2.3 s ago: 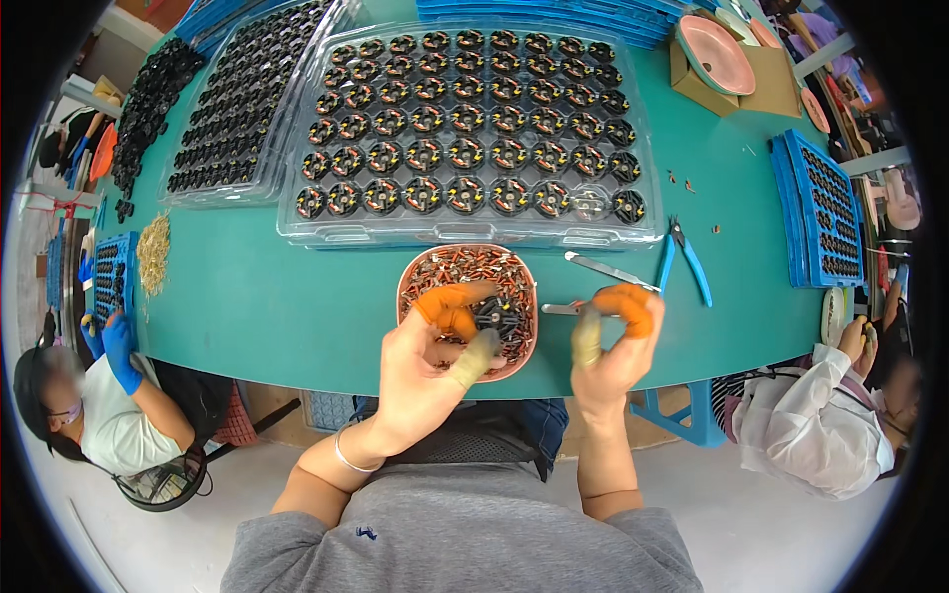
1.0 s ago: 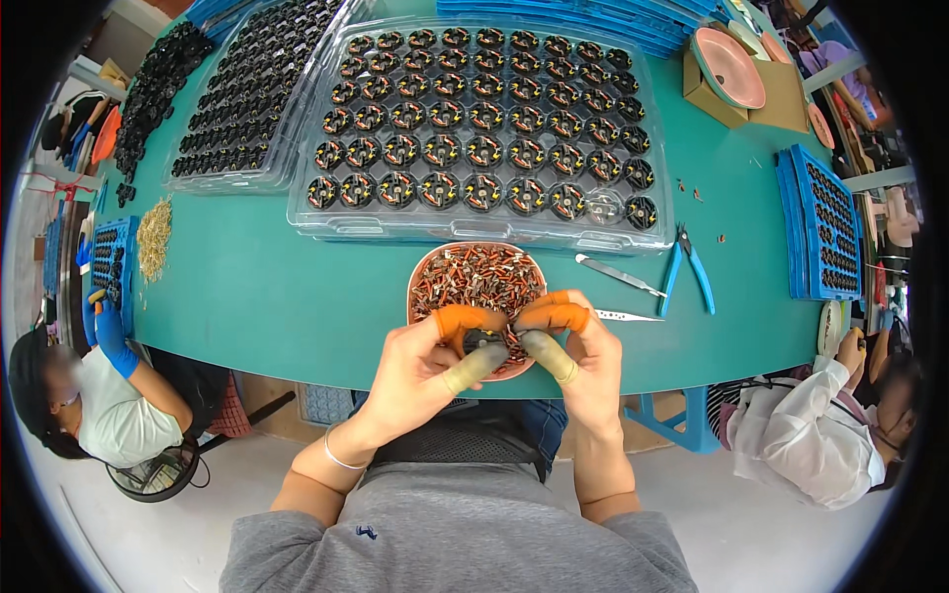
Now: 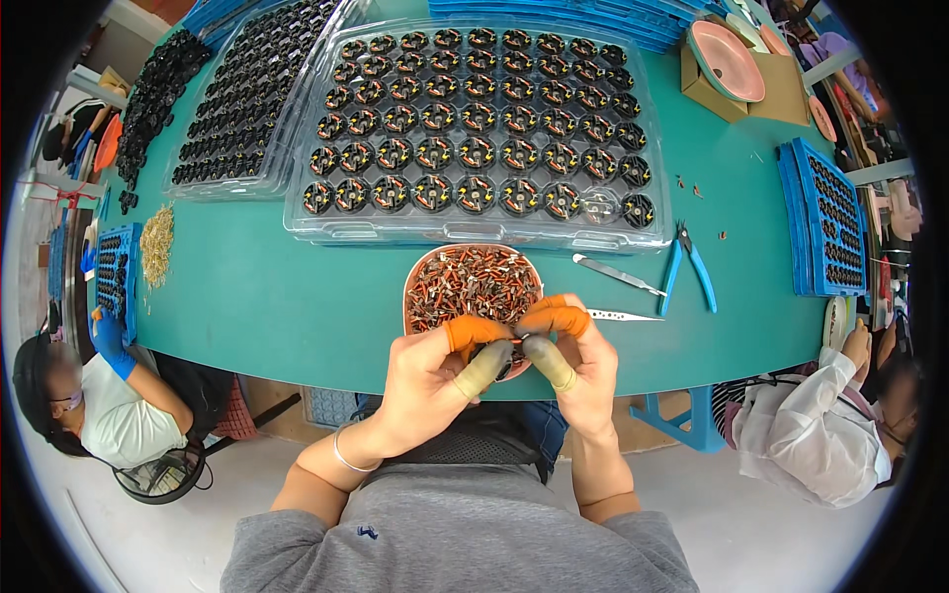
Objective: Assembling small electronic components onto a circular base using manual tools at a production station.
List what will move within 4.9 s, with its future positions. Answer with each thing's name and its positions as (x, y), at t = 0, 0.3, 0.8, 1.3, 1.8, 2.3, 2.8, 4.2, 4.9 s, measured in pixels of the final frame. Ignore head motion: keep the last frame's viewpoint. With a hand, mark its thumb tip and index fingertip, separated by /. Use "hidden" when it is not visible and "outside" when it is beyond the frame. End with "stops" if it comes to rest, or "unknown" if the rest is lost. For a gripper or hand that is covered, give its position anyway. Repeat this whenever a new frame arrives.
round black plastic base: (497, 356) (499, 360) (513, 325) (506, 329) (503, 325) (491, 322) (492, 326) (504, 332) (504, 328)
small copper coil component: (515, 339) (514, 338) (544, 329) (518, 331) (511, 343) (501, 340) (504, 342) hidden hidden
left hand: (501, 355)/(505, 341) (505, 353)/(500, 337) (502, 355)/(501, 295) (500, 364)/(493, 298) (500, 362)/(489, 300) (491, 352)/(477, 293) (493, 344)/(477, 292) (504, 358)/(490, 304) (495, 348)/(486, 303)
right hand: (520, 348)/(523, 323) (516, 351)/(525, 326) (552, 332)/(557, 316) (523, 342)/(529, 317) (519, 345)/(522, 324) (503, 351)/(516, 323) (518, 346)/(532, 332) (521, 349)/(538, 311) (513, 345)/(532, 309)

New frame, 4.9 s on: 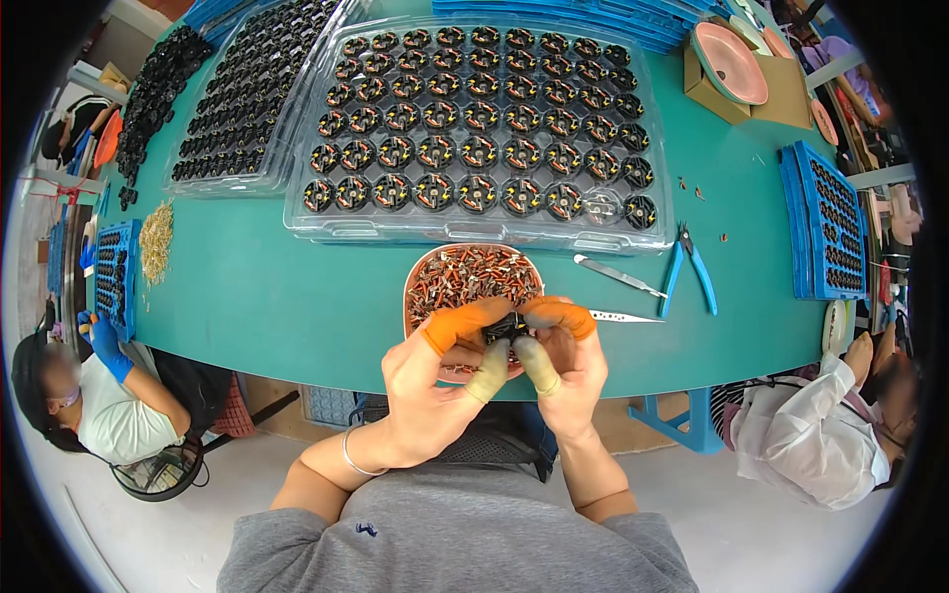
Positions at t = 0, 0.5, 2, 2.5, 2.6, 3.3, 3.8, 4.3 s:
round black plastic base: (506, 329) (507, 326) (486, 331) (460, 329) (463, 332) (479, 348) (476, 351) (481, 356)
left hand: (497, 349)/(488, 303) (491, 350)/(490, 306) (484, 348)/(486, 298) (468, 342)/(465, 299) (470, 345)/(468, 302) (487, 342)/(496, 320) (482, 346)/(490, 326) (492, 359)/(493, 339)
right hand: (515, 346)/(535, 310) (512, 345)/(534, 313) (516, 348)/(520, 323) (520, 343)/(531, 325) (519, 344)/(532, 326) (509, 353)/(519, 325) (520, 350)/(525, 330) (518, 358)/(528, 334)

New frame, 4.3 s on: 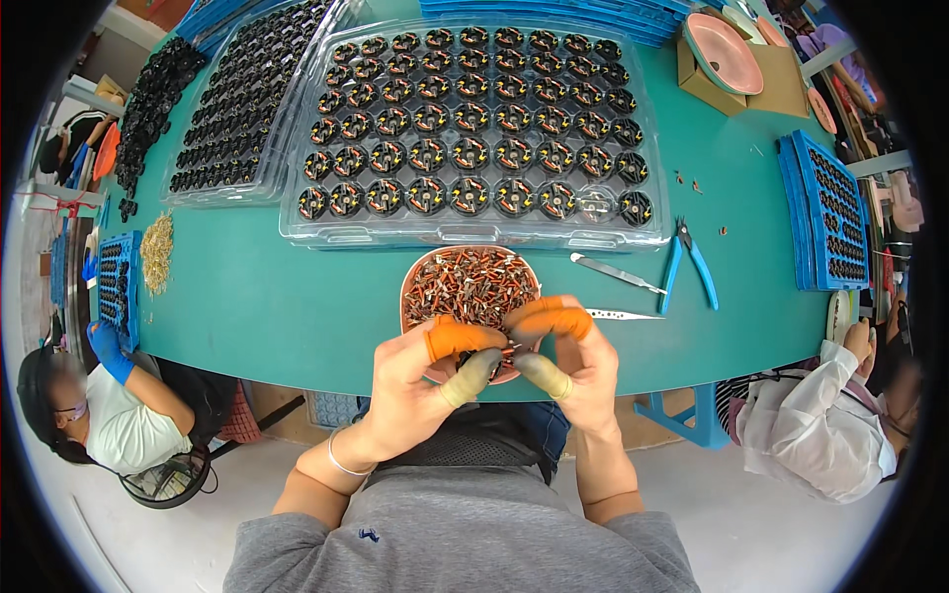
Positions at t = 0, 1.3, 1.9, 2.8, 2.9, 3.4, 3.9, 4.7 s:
round black plastic base: (477, 359) (507, 331) (502, 332) (496, 331) (495, 333) (496, 326) (498, 321) (504, 324)
small copper coil component: (512, 347) (525, 327) (514, 340) (509, 342) (509, 344) hidden hidden hidden
left hand: (488, 361)/(490, 341) (497, 360)/(492, 300) (487, 361)/(487, 307) (498, 352)/(484, 295) (495, 356)/(486, 299) (499, 351)/(485, 293) (489, 344)/(484, 300) (481, 343)/(485, 302)
right hand: (515, 359)/(525, 335) (529, 334)/(540, 312) (518, 351)/(524, 327) (514, 345)/(532, 330) (513, 349)/(529, 334) (511, 346)/(530, 312) (512, 344)/(535, 308) (506, 346)/(540, 306)

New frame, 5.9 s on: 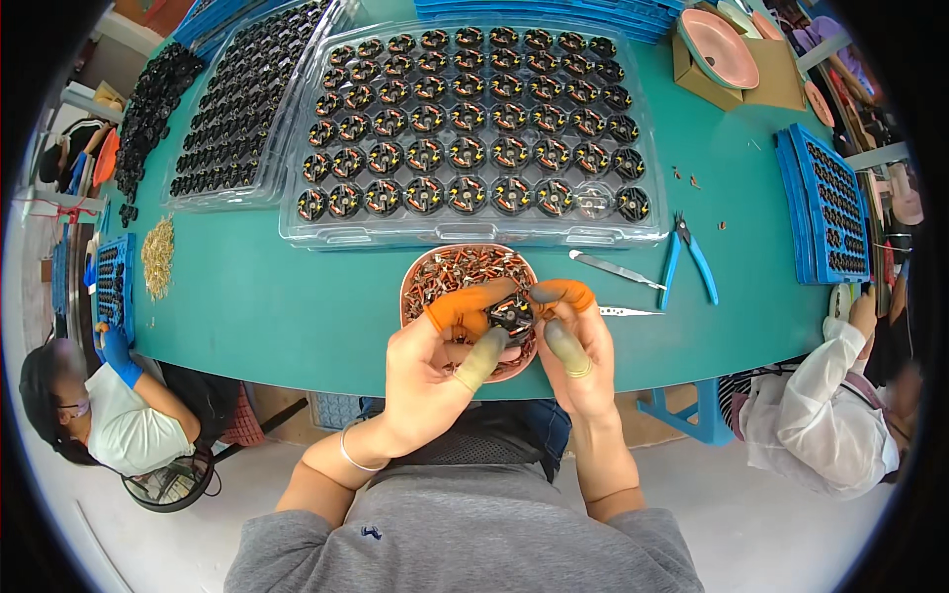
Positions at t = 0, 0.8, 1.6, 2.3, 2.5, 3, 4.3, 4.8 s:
round black plastic base: (510, 313) (591, 204) stops
round black plastic base: (632, 203) (632, 203) (632, 203) (468, 273) (435, 330) (465, 349) (458, 357) (463, 366)
left hand: (499, 335)/(499, 290) (577, 233)/(597, 181) (599, 188)/(601, 174) (476, 270)/(491, 242) (449, 331)/(456, 310) (488, 354)/(487, 334) stops
right hand: (541, 330)/(540, 285) (610, 289)/(625, 247) (486, 355)/(482, 323) (507, 333)/(517, 313) (504, 327)/(511, 311) (505, 339)/(506, 314) (502, 349)/(507, 326) (498, 349)/(514, 329)

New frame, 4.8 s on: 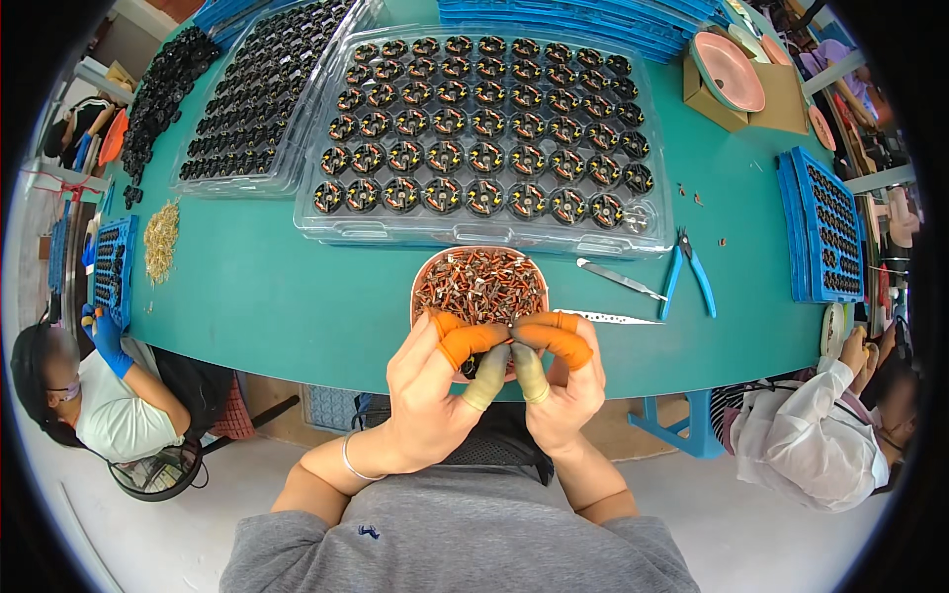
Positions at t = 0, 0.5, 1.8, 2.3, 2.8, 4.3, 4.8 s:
round black plastic base: (474, 363) (505, 325) (493, 322) (496, 330) (505, 338) (506, 331) (506, 328)
left hand: (503, 350)/(497, 336) (496, 358)/(494, 295) (494, 344)/(487, 294) (496, 347)/(489, 298) (500, 356)/(503, 307) (492, 352)/(493, 310) (492, 351)/(492, 306)

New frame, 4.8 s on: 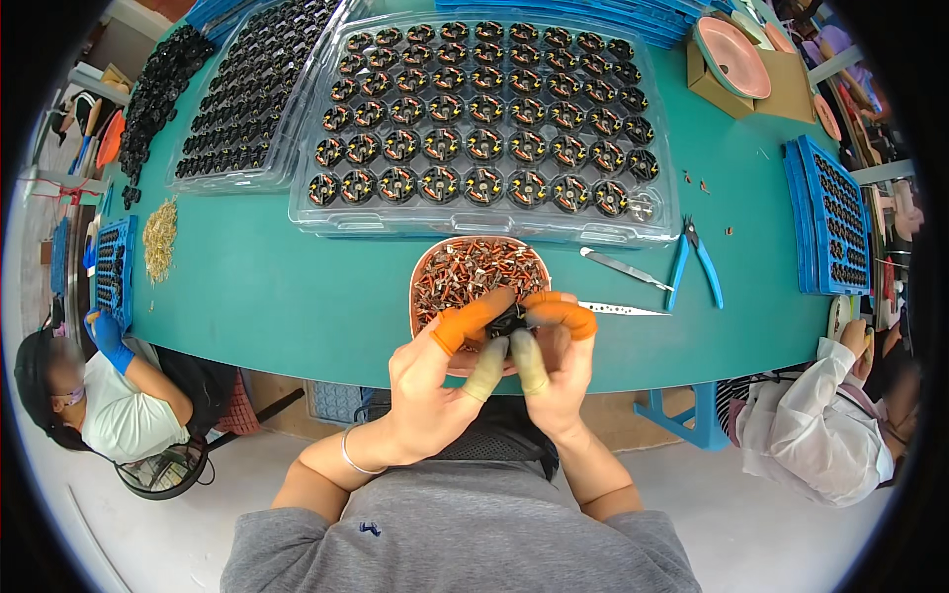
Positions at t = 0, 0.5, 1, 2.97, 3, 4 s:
round black plastic base: (507, 320) (510, 325) (504, 317) (496, 341) (496, 341) (498, 353)
left hand: (493, 344)/(492, 297) (487, 349)/(492, 304) (498, 345)/(489, 293) (513, 345)/(518, 325) (514, 346)/(519, 328) (513, 354)/(512, 332)
right hand: (509, 343)/(534, 312) (511, 351)/(543, 299) (517, 345)/(542, 318) (534, 338)/(530, 319) stops

